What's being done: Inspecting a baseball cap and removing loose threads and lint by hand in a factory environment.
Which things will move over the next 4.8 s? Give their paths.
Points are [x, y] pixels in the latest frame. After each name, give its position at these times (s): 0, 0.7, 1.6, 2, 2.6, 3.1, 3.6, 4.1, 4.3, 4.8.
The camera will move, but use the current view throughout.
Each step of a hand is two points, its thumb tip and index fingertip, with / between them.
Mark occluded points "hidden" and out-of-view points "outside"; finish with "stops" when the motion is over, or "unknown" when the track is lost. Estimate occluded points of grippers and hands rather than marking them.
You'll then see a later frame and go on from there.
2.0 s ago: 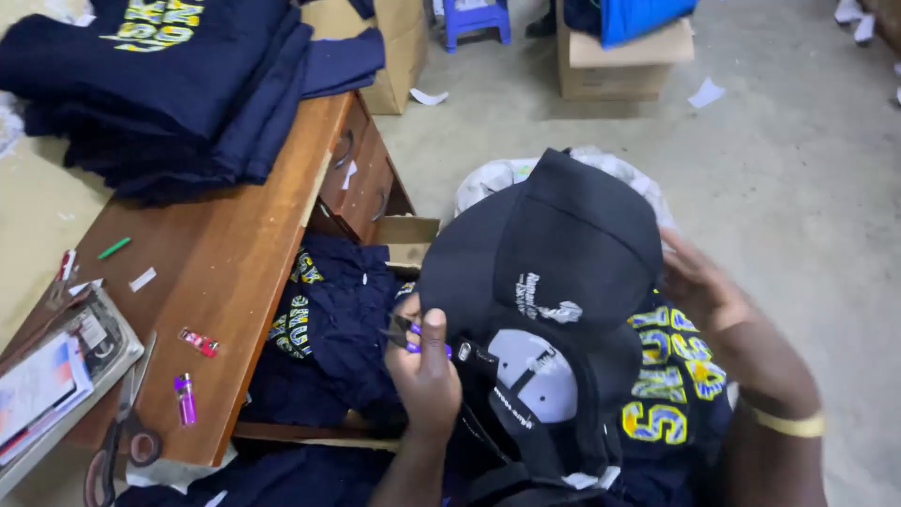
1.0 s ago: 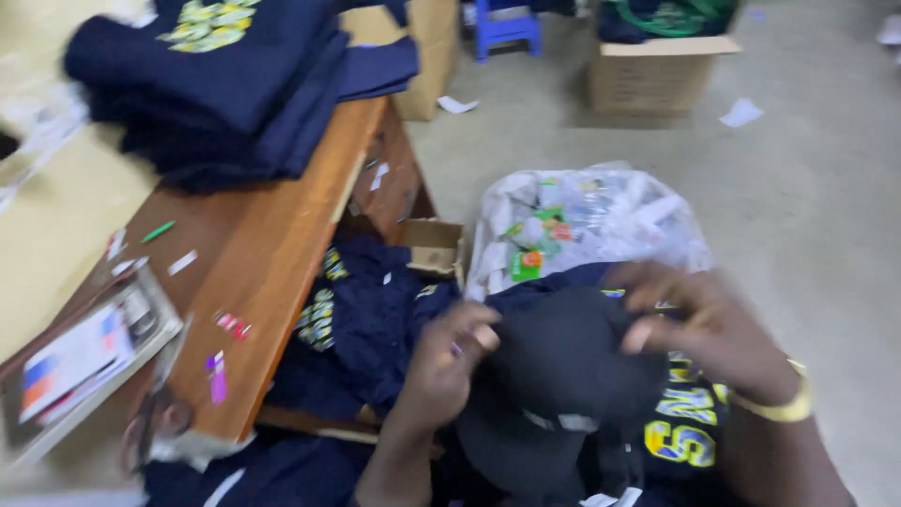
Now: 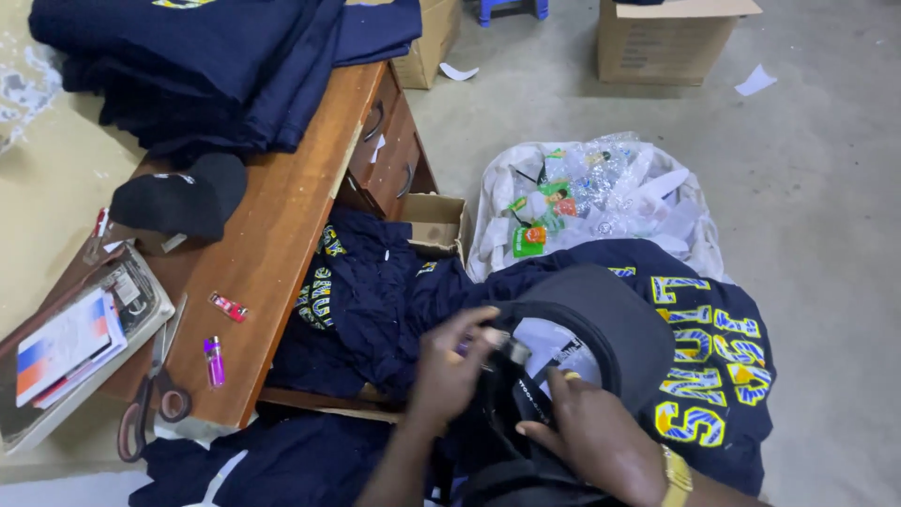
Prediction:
black cap with white lettering and metal buckle: [574, 359] [624, 343] [641, 348] stops
small purple thread snips: [472, 346] [578, 414] [621, 426] [623, 426] stops
left hand: [490, 336]/[499, 314] [607, 423]/[576, 360] [622, 435]/[621, 416] [626, 433]/[625, 416] [626, 436]/[627, 420] [627, 436]/[628, 420] [630, 438]/[628, 418] [627, 427]/[627, 419] [628, 427]/[628, 426] [628, 432]/[626, 431]
right hand: [518, 428]/[544, 386] [647, 381]/[623, 369] [651, 396]/[668, 425] [657, 395]/[685, 428] [661, 393]/[662, 416] [661, 397]/[659, 418] [659, 400]/[662, 422] [661, 401]/[666, 428] stops

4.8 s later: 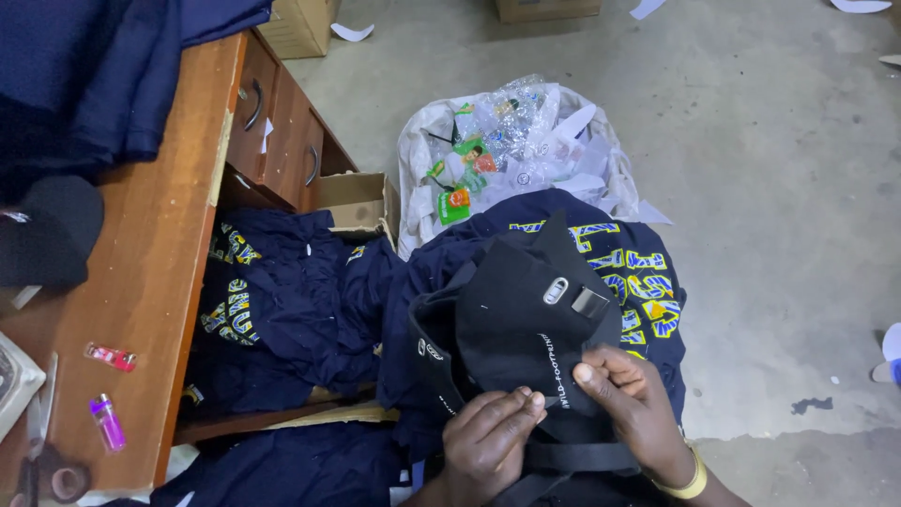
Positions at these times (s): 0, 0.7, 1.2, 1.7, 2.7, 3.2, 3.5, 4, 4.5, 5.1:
left hand: [544, 405]/[541, 406] [542, 408]/[539, 393] [546, 412]/[539, 396] [546, 405]/[541, 396] [546, 405]/[540, 391] [538, 398]/[531, 390] [540, 396]/[537, 395] [537, 401]/[529, 384] stops
right hand: [578, 366]/[587, 391] [574, 371]/[575, 382] [573, 369]/[576, 384] [573, 379]/[579, 392] [572, 374]/[574, 387] [567, 380]/[566, 371] [567, 383]/[570, 378] [573, 378]/[578, 359] [573, 378]/[575, 364] [572, 378]/[572, 367]

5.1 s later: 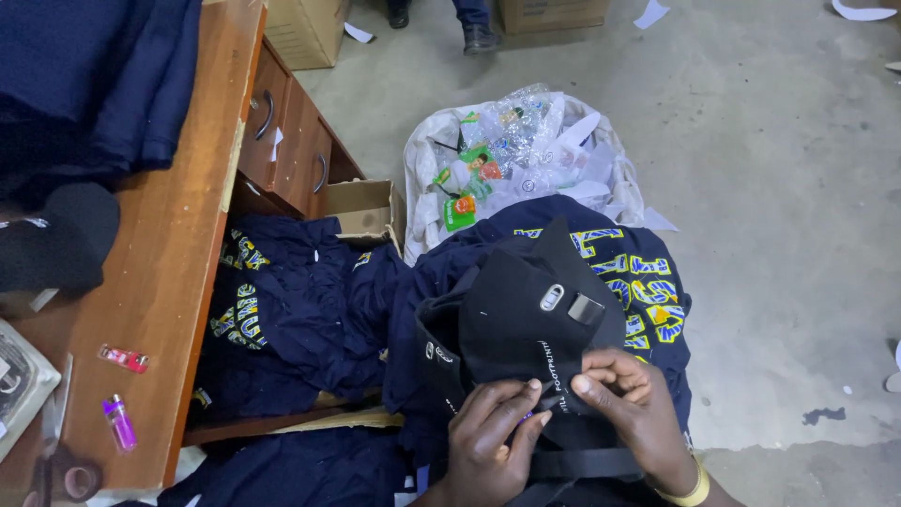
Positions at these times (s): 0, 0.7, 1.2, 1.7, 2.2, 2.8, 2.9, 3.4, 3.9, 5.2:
right hand: [575, 381]/[575, 371] [576, 380]/[576, 372] [576, 386]/[579, 370] [577, 377]/[585, 365] [578, 377]/[585, 362] [577, 379]/[583, 364] [577, 379]/[584, 363] [572, 381]/[582, 368] [574, 371]/[590, 384] [577, 378]/[594, 386]

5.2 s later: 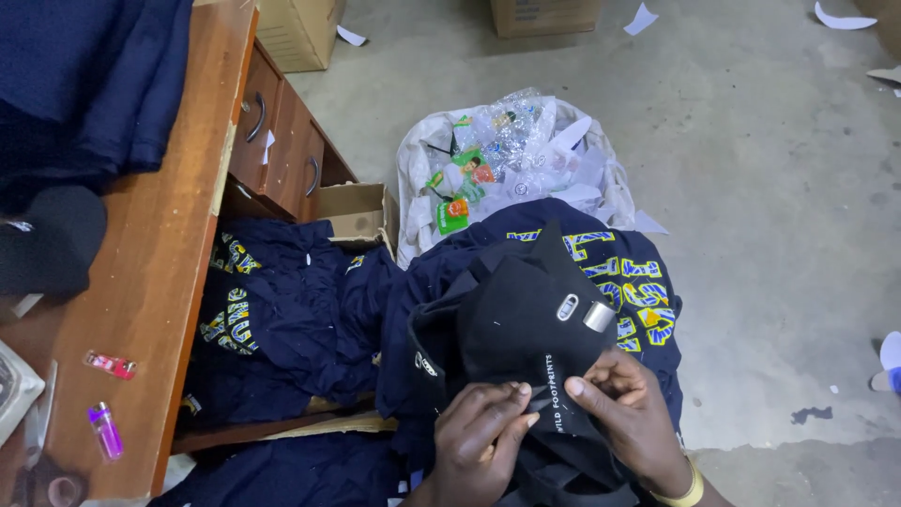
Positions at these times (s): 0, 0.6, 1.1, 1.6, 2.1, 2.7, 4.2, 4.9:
right hand: [569, 381]/[587, 389] [568, 386]/[579, 380] [566, 386]/[574, 376] [564, 388]/[572, 379] [565, 388]/[565, 368] [563, 388]/[569, 372] [565, 387]/[582, 392] [564, 387]/[569, 381]

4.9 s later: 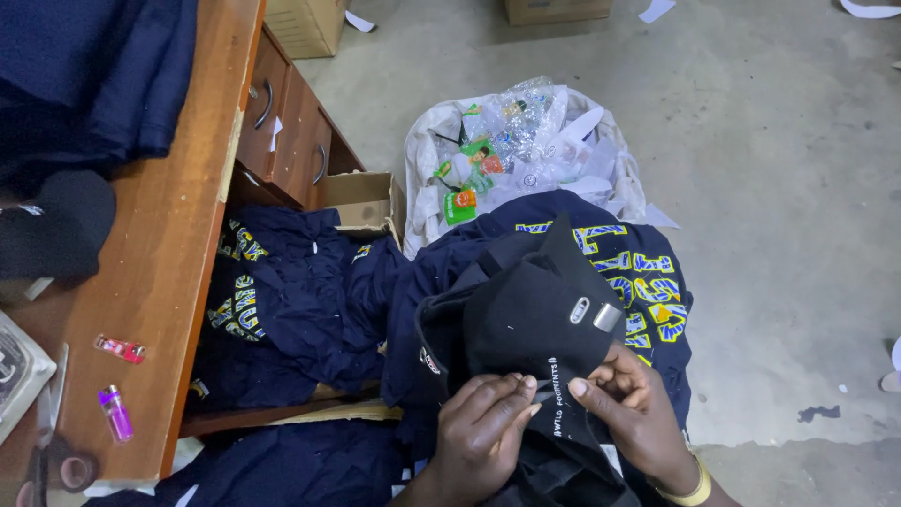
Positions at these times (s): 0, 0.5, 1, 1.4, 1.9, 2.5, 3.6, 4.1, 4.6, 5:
right hand: [572, 382]/[577, 376] [576, 379]/[581, 371] [575, 378]/[580, 372] [573, 380]/[578, 376] [577, 383]/[591, 368] [574, 362]/[559, 320] [577, 386]/[580, 366] [578, 377]/[585, 361] stops

